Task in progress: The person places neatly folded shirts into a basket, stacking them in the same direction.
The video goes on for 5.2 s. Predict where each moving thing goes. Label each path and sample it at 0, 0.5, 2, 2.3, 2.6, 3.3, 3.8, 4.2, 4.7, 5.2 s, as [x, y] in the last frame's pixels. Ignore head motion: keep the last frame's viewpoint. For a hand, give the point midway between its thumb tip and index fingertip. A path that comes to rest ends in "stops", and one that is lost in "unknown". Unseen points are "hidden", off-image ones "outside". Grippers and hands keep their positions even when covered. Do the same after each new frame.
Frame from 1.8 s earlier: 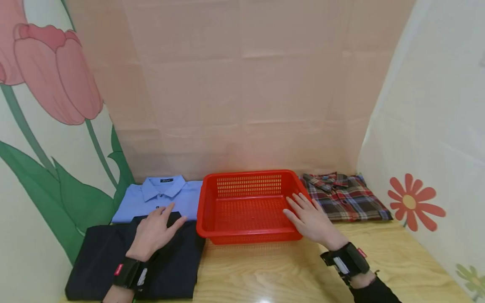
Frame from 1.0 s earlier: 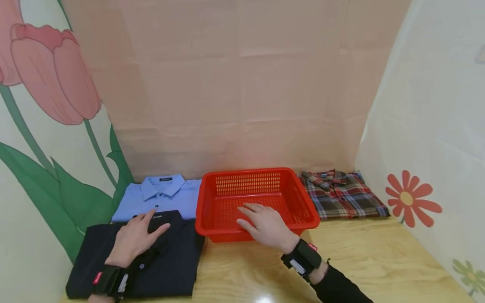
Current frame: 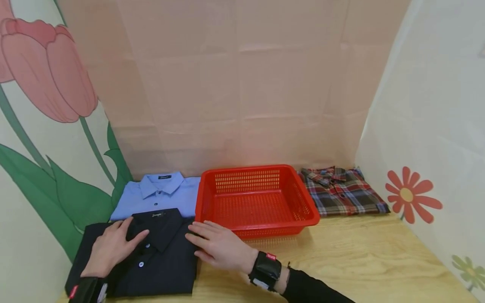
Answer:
black folded shirt: [142, 253] [142, 253] [147, 252] [147, 253] [146, 253] [143, 234] [161, 215] [182, 205] [208, 198] [224, 194]
left hand: [151, 225] [140, 227] [121, 245] [126, 250] [124, 246] [121, 219] [136, 205] [155, 197] [179, 189] [197, 180]
right hand: [203, 247] [198, 269] [198, 246] [190, 248] [181, 244] [178, 227] [199, 206] [222, 195] [248, 192] [266, 190]

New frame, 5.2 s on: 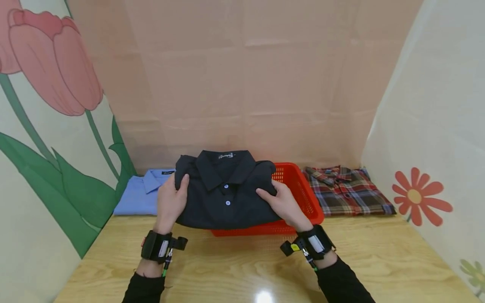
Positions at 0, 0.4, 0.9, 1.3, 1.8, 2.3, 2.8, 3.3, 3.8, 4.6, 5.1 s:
black folded shirt: [227, 191] [242, 187] [256, 186] [258, 194] [257, 198] stops
left hand: [199, 176] [214, 172] [230, 177] [238, 188] [239, 191] [240, 195] [242, 209] [239, 214] [239, 212] [237, 199] [218, 197]
right hand: [269, 188] [284, 181] [297, 178] [301, 184] [301, 190] [304, 187] [293, 202] [293, 211] [289, 211] [278, 201] [251, 208]

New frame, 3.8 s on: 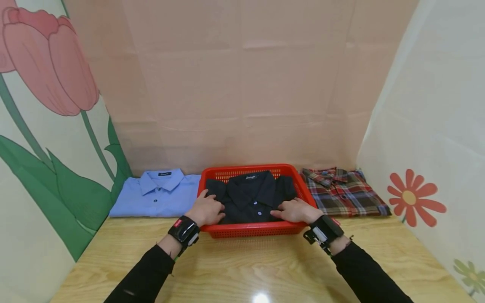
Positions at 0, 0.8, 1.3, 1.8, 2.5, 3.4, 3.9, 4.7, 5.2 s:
light blue folded shirt: [155, 195] [155, 195] [155, 195] [155, 195] [155, 195] [155, 195] [156, 198] [152, 209] [151, 212]
left hand: [237, 214] [234, 200] [215, 199] [208, 200] [187, 205] [175, 212] [175, 215] [173, 223] [159, 215]
right hand: [286, 212] [275, 202] [249, 210] [235, 212] [206, 221] [187, 248] [192, 245] [193, 241] [195, 239]

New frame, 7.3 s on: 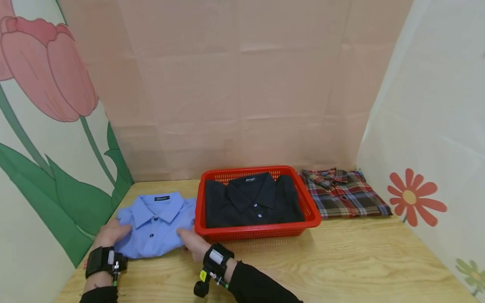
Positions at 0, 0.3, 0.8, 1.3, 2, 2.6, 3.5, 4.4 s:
light blue folded shirt: [154, 227] [154, 228] [153, 229] [151, 228] [151, 218] [152, 209] [167, 200] [185, 194]
left hand: [136, 227] [138, 225] [137, 226] [137, 220] [138, 212] [139, 206] [150, 198] [167, 195]
right hand: [198, 229] [199, 230] [191, 229] [184, 223] [184, 214] [184, 200] [206, 194] [230, 190]

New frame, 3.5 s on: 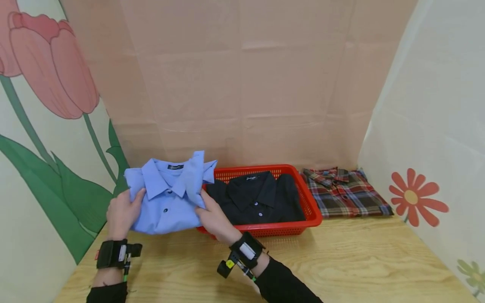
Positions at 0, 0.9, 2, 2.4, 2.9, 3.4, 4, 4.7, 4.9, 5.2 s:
light blue folded shirt: [167, 198] [186, 192] [204, 192] [214, 191] [227, 189] [241, 189] [250, 196] [252, 200] stops
left hand: [151, 196] [168, 193] [188, 191] [196, 191] [211, 190] [227, 187] [238, 190] [237, 191] [232, 184] [235, 191]
right hand: [207, 193] [231, 189] [254, 188] [262, 183] [274, 180] [287, 179] [296, 185] [304, 184] stops

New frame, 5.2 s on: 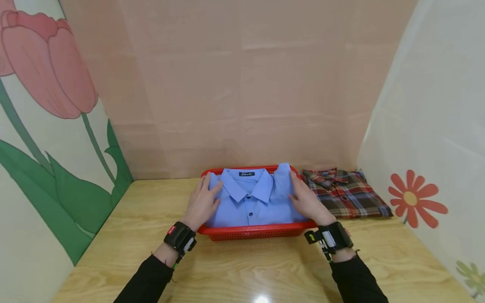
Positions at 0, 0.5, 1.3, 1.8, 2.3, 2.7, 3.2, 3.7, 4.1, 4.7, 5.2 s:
left hand: [234, 192] [234, 200] [233, 204] [234, 201] [236, 197] [251, 199] [281, 205] [302, 207] [317, 211] [332, 215] [341, 224]
right hand: [302, 184] [303, 194] [299, 199] [304, 190] [312, 189] [313, 189] [320, 189] [332, 190] [344, 194] [361, 197] [373, 199]

